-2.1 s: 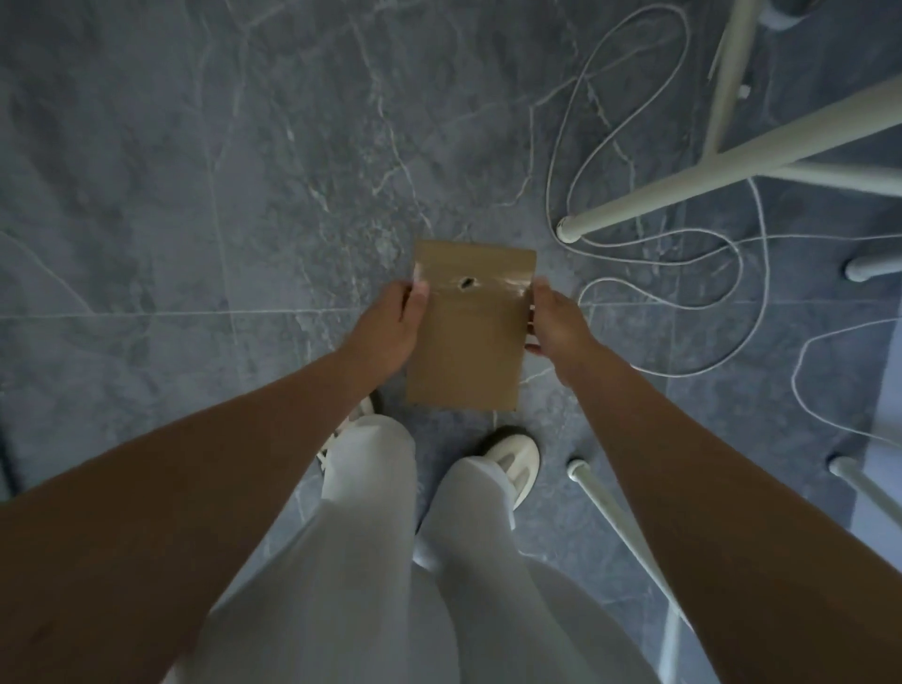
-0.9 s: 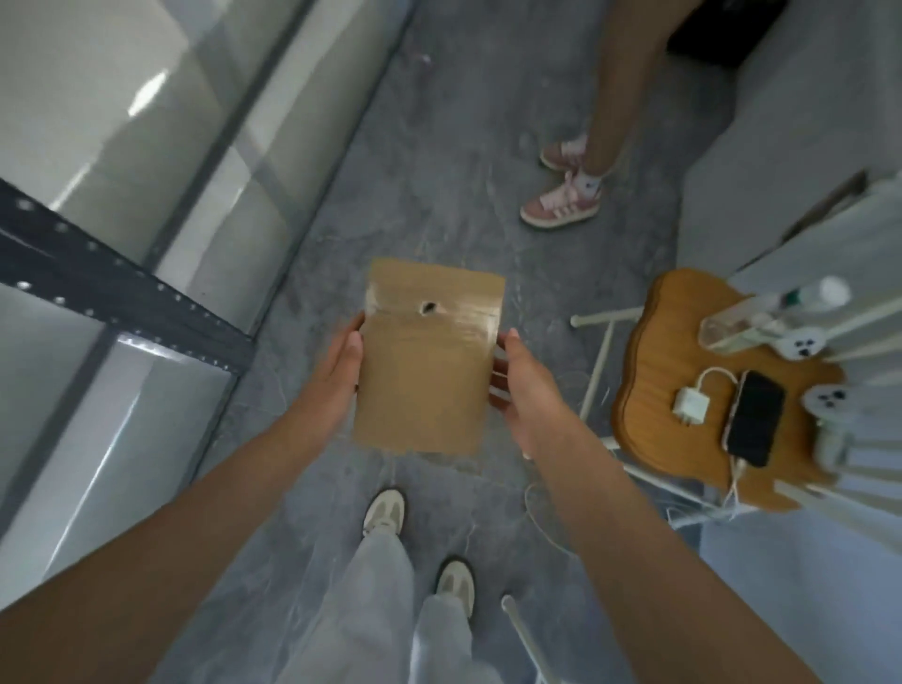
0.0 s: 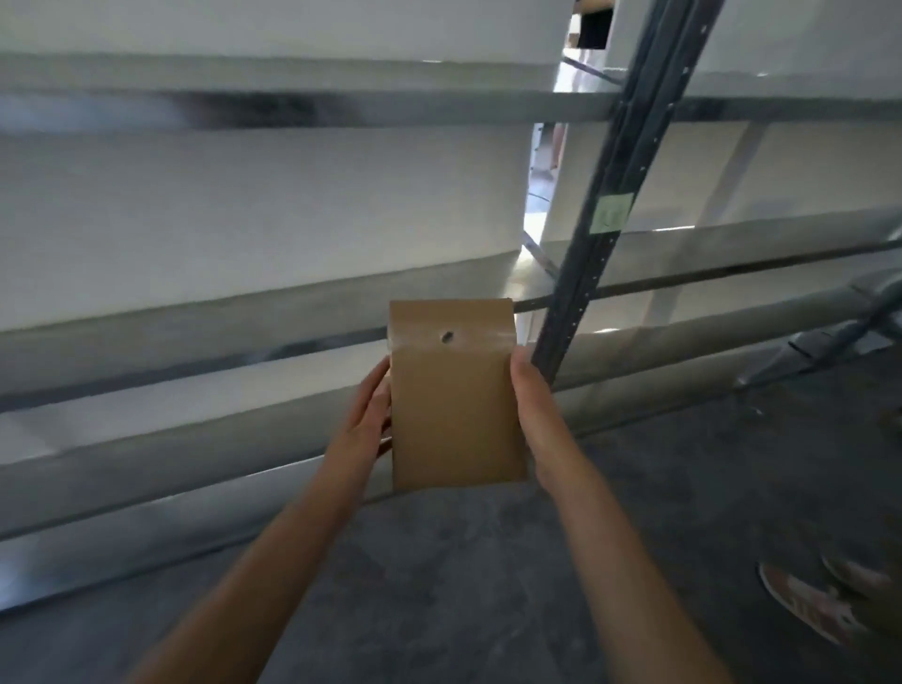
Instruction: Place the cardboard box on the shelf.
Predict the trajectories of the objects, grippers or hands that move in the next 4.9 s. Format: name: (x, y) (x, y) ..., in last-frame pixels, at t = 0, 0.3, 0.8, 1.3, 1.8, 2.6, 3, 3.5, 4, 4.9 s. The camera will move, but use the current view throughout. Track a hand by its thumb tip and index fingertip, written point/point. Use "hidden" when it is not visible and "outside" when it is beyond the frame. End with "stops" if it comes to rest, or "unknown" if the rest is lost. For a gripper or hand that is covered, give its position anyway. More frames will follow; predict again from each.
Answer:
taped cardboard box with green note and shipping label: (455, 394) (238, 401) outside outside outside outside outside outside outside outside
left hand: (384, 379)/(396, 357) (151, 399)/(141, 368) outside outside outside outside outside outside outside outside
right hand: (516, 342)/(497, 352) (252, 371)/(281, 367) (57, 434)/(129, 401) outside outside outside outside outside outside outside

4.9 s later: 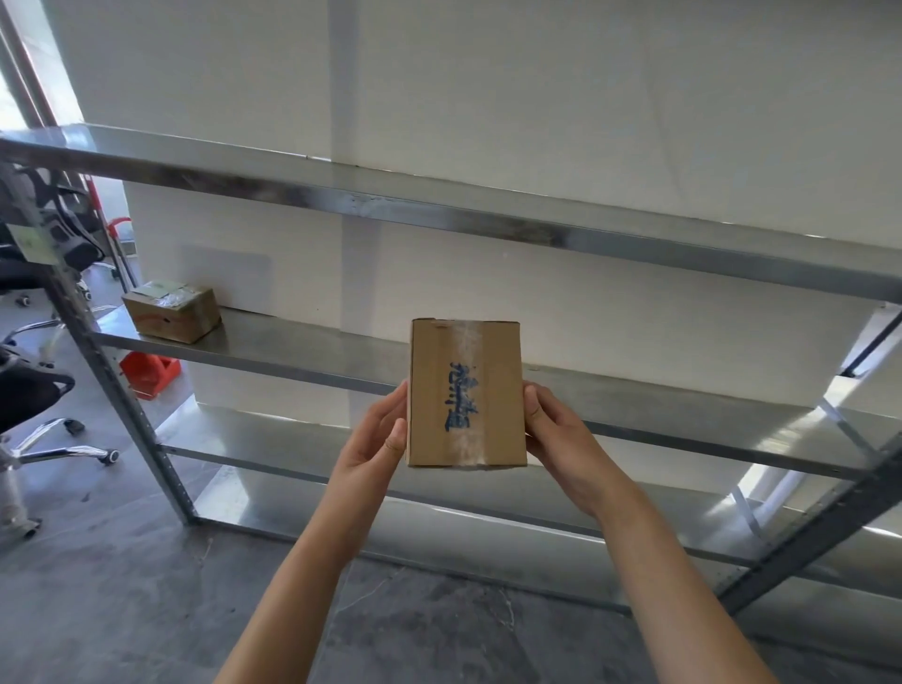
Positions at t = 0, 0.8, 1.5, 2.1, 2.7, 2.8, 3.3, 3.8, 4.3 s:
taped cardboard box with green note and shipping label: (467, 394) (468, 407) (454, 402) (479, 389) (481, 385) (482, 382) (487, 378) (507, 378) (509, 399)
left hand: (410, 416)/(414, 388) (406, 419)/(416, 376) (395, 417)/(411, 415) (427, 428)/(410, 383) (443, 432)/(428, 405) (440, 436)/(424, 403) (404, 423)/(415, 387) (440, 435)/(428, 377) (484, 469)/(395, 353)
right hand: (521, 387)/(496, 379) (522, 388)/(503, 382) (508, 431)/(505, 380) (496, 428)/(520, 373) (531, 427)/(533, 375) (534, 422)/(547, 365) (565, 404)/(550, 368) (579, 398)/(551, 369) (598, 373)/(552, 381)

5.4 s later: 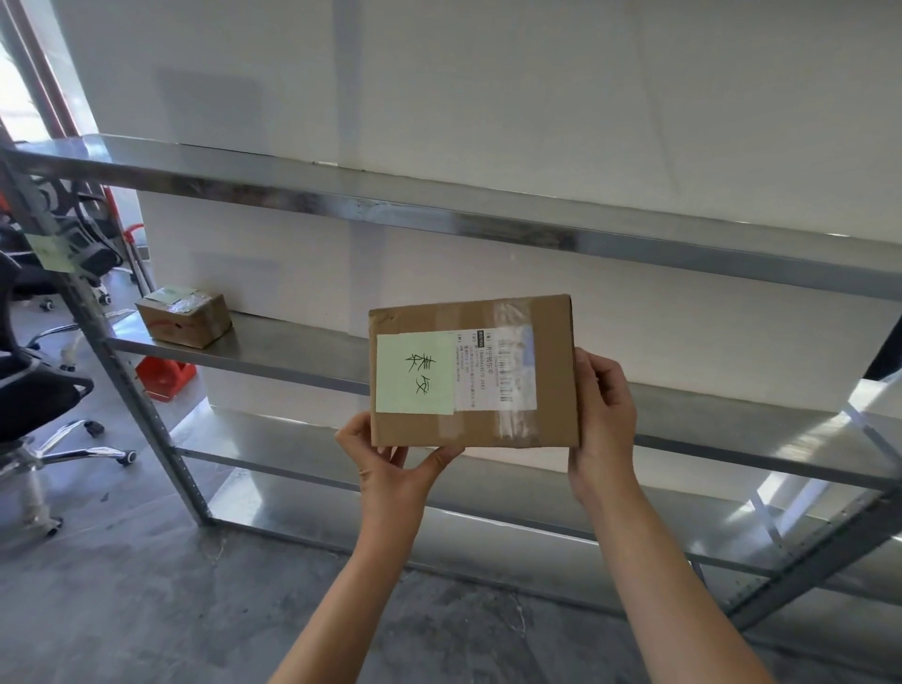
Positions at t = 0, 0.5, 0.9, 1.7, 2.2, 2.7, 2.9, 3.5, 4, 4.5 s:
taped cardboard box with green note and shipping label: (475, 372) (482, 354) (519, 364) (516, 387) (467, 345) (402, 344) (324, 335) (128, 226) (31, 218) outside
left hand: (460, 451)/(388, 414) (481, 438)/(401, 382) (433, 425)/(407, 373) (497, 486)/(438, 380) (478, 458)/(404, 376) (324, 385)/(328, 385) (249, 367)/(258, 347) (30, 246)/(46, 216) outside outside
right hand: (577, 356)/(561, 352) (605, 359)/(576, 371) (640, 349)/(616, 354) (636, 314)/(596, 308) (543, 319)/(537, 297) (482, 319)/(454, 293) (398, 293)/(387, 259) (197, 195)/(180, 174) (90, 180)/(84, 166) outside

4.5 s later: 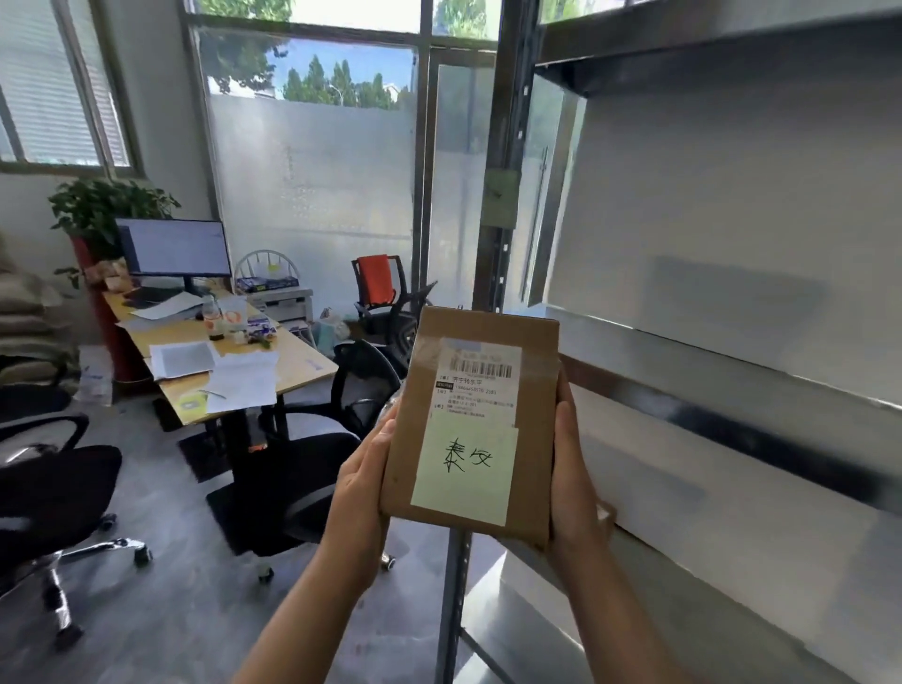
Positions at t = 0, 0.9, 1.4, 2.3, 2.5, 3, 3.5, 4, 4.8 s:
taped cardboard box with green note and shipping label: (472, 426) (469, 309) (465, 315) (526, 297) (574, 289) (627, 294) (629, 309) (628, 317) (628, 320)
left hand: (391, 427)/(414, 403) (407, 311)/(429, 299) (406, 323)/(431, 310) (462, 293)/(492, 282) (508, 282)/(536, 275) (573, 274)/(598, 280) (581, 283)/(599, 286) (581, 287)/(596, 291) (579, 241)/(587, 240)
right hand: (548, 396)/(522, 383) (527, 286)/(519, 276) (524, 299)/(491, 290) (602, 281)/(590, 261) (653, 272)/(638, 259) (698, 261)/(665, 267) (687, 282)/(661, 287) (691, 300)/(662, 299) (717, 309)/(701, 330)

